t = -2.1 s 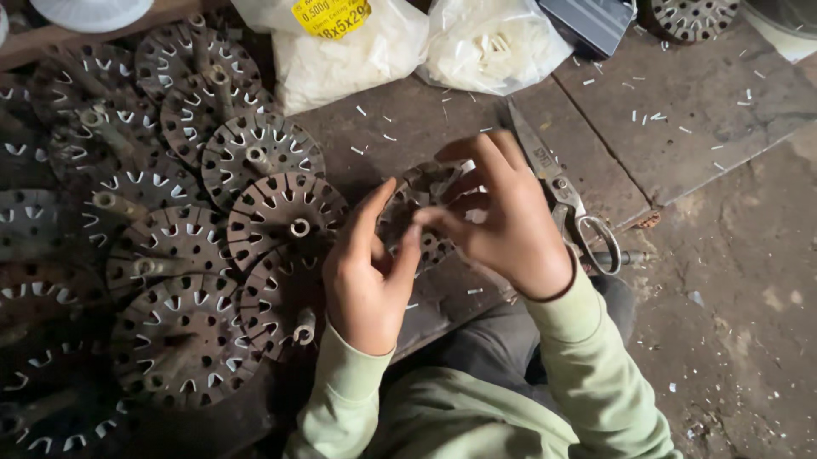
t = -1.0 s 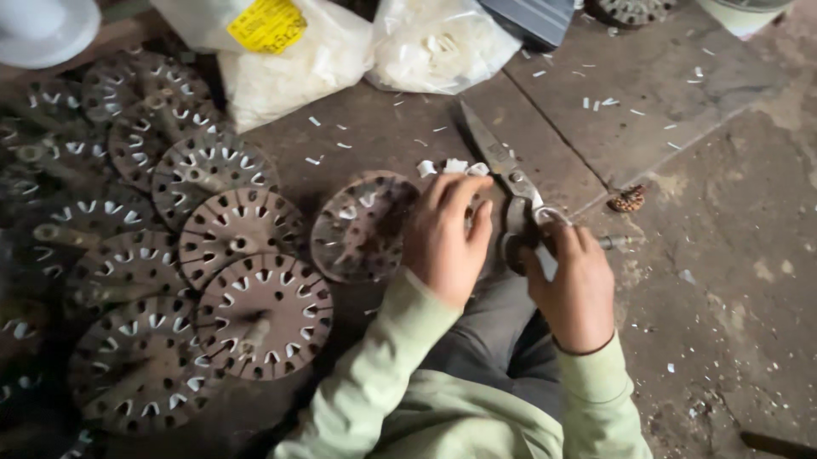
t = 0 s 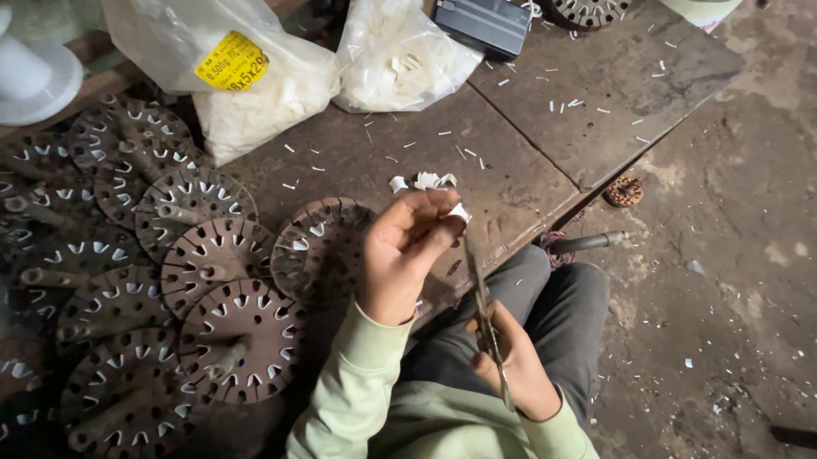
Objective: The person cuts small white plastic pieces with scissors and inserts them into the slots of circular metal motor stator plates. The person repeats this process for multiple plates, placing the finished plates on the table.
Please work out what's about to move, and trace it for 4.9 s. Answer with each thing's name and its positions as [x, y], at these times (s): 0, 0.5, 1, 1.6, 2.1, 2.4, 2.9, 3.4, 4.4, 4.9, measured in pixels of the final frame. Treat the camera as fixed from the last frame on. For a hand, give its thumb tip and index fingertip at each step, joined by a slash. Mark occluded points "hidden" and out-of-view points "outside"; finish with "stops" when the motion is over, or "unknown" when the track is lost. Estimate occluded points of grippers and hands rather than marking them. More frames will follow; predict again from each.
large metal scissors: [484, 312] [471, 293] [468, 301] [503, 184] [482, 187] stops
small white plastic piece: [458, 213] [439, 242] [436, 252] [431, 266] [418, 287] [414, 289] [351, 229] hidden hidden hidden
left hand: [450, 228]/[450, 201] [423, 264]/[414, 236] [422, 284]/[415, 250] [432, 277]/[429, 262] [406, 306]/[408, 288] [396, 294]/[396, 280] [318, 239]/[305, 208] [342, 245]/[325, 202] [431, 415]/[438, 393] [445, 384]/[442, 341]
right hand: [471, 362]/[470, 329] [458, 367]/[484, 330] [463, 344]/[493, 331] [510, 234]/[533, 219] [430, 311]/[427, 288] [428, 303]/[423, 288] [361, 233]/[370, 229] [354, 236]/[379, 199] [467, 303]/[468, 300] [546, 380]/[550, 365]

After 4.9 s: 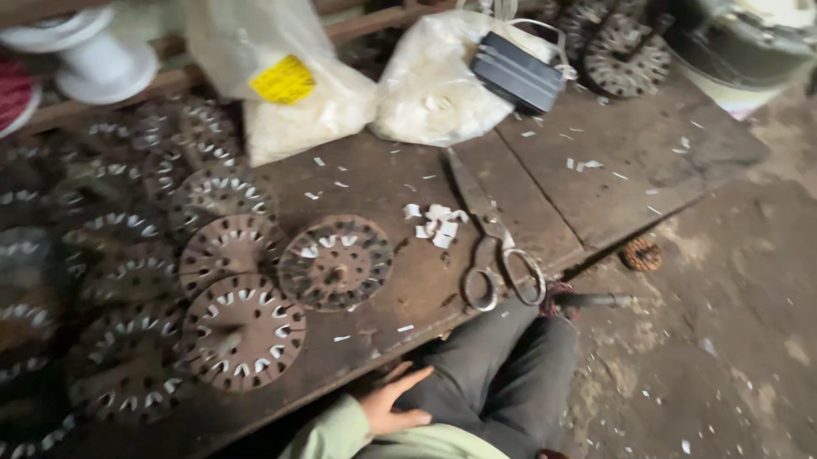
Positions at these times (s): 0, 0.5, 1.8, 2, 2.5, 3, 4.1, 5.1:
blue keypad mobile phone: hidden hidden [370, 448] [341, 457] [177, 313] [172, 277] [158, 229] [181, 262]
left hand: [426, 408]/[431, 366] [369, 447]/[377, 434] [359, 451]/[368, 427] [328, 457]/[333, 426] [221, 332]/[223, 302] [217, 294]/[193, 264] [169, 233]/[120, 180] [184, 288]/[164, 234]
right hand: [529, 425]/[535, 411] [422, 435]/[412, 403] [423, 412]/[415, 379] [415, 417]/[410, 381] [396, 415]/[392, 401] [402, 386]/[393, 375] [407, 378]/[396, 370] [499, 319]/[505, 302]

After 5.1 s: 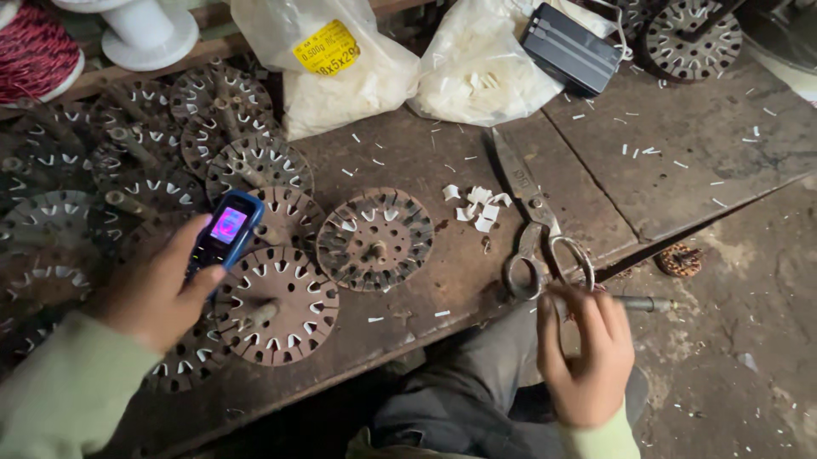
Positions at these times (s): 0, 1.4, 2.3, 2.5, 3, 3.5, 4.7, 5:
large metal scissors: [537, 210] [531, 345] [520, 322] [520, 322] [515, 330] [538, 320] [575, 217] [575, 217]
small white plastic piece: hidden [506, 242] [498, 255] [495, 257] [490, 262] [484, 268] [431, 310] [408, 283]
left hand: [224, 265]/[207, 210] [516, 246]/[514, 231] [496, 272]/[500, 246] [491, 277]/[495, 251] [480, 272]/[479, 255] [482, 280]/[480, 261] [424, 318]/[425, 303] [415, 305]/[413, 299]
right hand: [544, 314]/[552, 296] [502, 402]/[506, 368] [477, 380]/[511, 353] [473, 370]/[512, 352] [494, 370]/[522, 379] [517, 352]/[543, 364] [449, 328]/[445, 310] [443, 320]/[433, 306]

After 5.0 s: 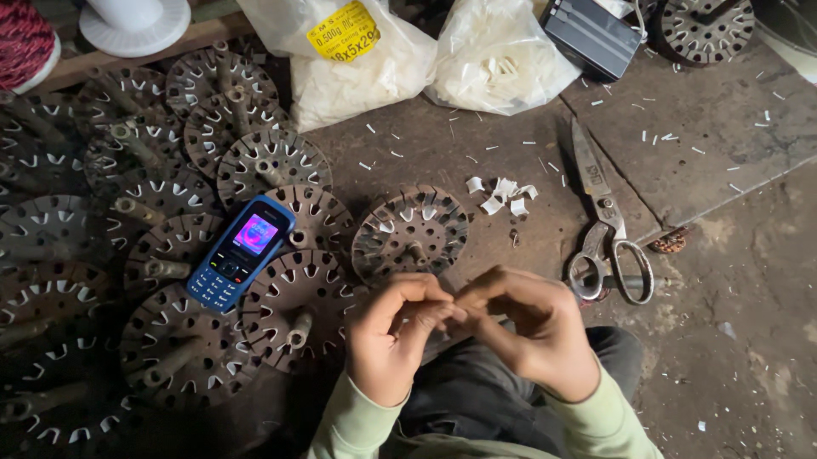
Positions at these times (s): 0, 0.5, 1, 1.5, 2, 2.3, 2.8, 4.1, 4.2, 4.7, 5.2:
round slotted metal stator plate: [410, 237] [420, 231] [435, 223] stops
large metal scissors: [606, 210] [606, 210] [606, 210] [606, 210] [606, 212] [604, 238] [558, 332] [587, 217] [583, 210] [576, 206] [576, 206]
small white plastic piece: [437, 282] [396, 237] hidden hidden hidden hidden hidden hidden hidden hidden hidden
small white plastic piece: hidden hidden hidden hidden hidden hidden [546, 232] [509, 250] [522, 260] [480, 291] [461, 299]
left hand: [444, 304]/[441, 298] [373, 259]/[367, 208] [426, 232]/[401, 192] [412, 226]/[393, 200] [442, 246]/[423, 230] [527, 222]/[528, 192] [546, 246]/[547, 229] [505, 269]/[509, 241] [509, 272]/[513, 254] [472, 301]/[473, 257] [450, 301]/[444, 268]
right hand: [473, 317]/[463, 304] [413, 258]/[405, 232] [431, 223]/[442, 169] [426, 211]/[432, 166] [577, 265]/[604, 239] [567, 294]/[613, 277] [533, 374]/[527, 344] [573, 268]/[596, 260] [569, 257]/[601, 248] [489, 309]/[491, 289] [475, 309]/[474, 297]

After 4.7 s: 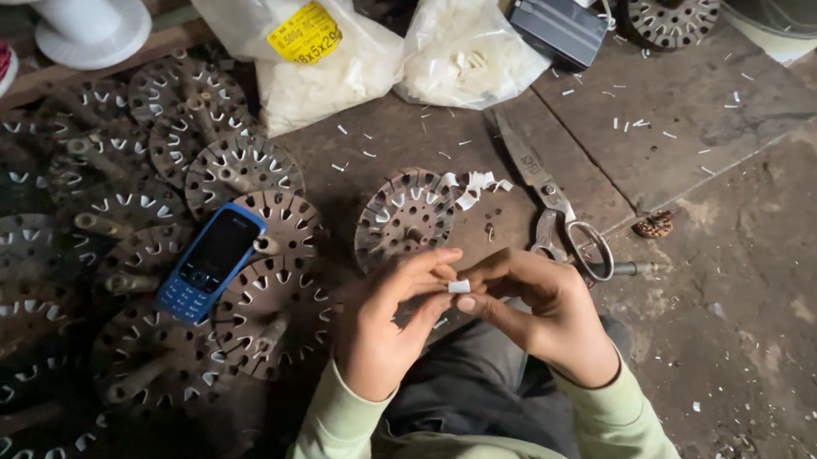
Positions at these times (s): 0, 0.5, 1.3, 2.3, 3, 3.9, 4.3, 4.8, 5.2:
round slotted metal stator plate: [405, 222] [405, 222] [405, 222] [403, 223] [395, 239] [398, 228] stops
large metal scissors: [551, 195] [551, 195] [551, 195] [551, 195] [551, 195] [555, 226] [564, 295] [511, 282] [501, 282]
small white plastic piece: [458, 287] [441, 296] hidden hidden hidden hidden hidden hidden hidden
left hand: [451, 298]/[449, 253] [430, 299]/[423, 266] [416, 289]/[410, 286] [371, 264]/[355, 206] [380, 237]/[352, 212] [500, 182]/[508, 157] [514, 205]/[529, 187] [468, 240]/[467, 218] [453, 247]/[447, 215]
right hand: [469, 305]/[470, 284] [455, 305]/[454, 293] [447, 299]/[440, 284] [394, 261]/[388, 236] [389, 224]/[378, 180] [540, 280]/[574, 261] [522, 329]/[533, 337] [483, 330]/[509, 315] [468, 339]/[499, 307]

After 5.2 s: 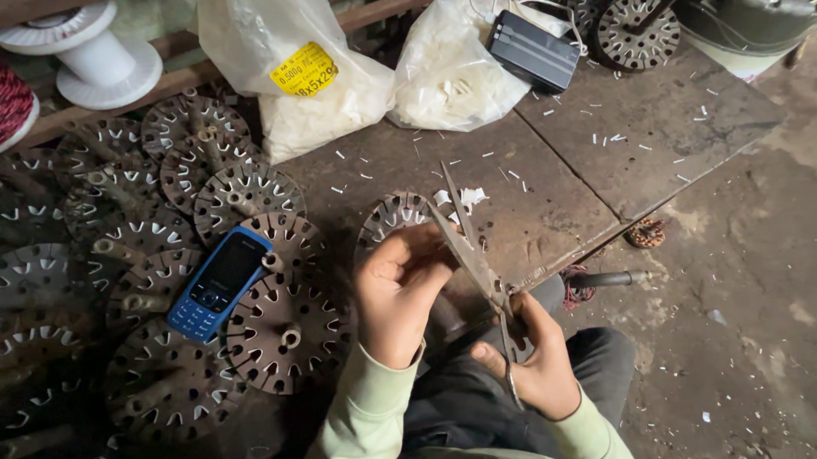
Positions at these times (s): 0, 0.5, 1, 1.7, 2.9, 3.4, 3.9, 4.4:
large metal scissors: [498, 293] [496, 310] [508, 301] [523, 204] stops
small white plastic piece: hidden hidden hidden [464, 284] [404, 266] hidden hidden hidden
left hand: [449, 261]/[442, 231] [444, 274]/[436, 234] [472, 289]/[465, 246] [452, 286]/[455, 270] [393, 296]/[367, 272] [383, 282]/[355, 245] [387, 256]/[365, 247] [436, 263]/[425, 240]
right hand: [469, 352]/[497, 319] [497, 358]/[517, 347] [502, 347]/[526, 331] [483, 303]/[491, 255] [423, 286]/[415, 268] [390, 271]/[382, 243] [385, 240]/[378, 199] [519, 245]/[533, 222]

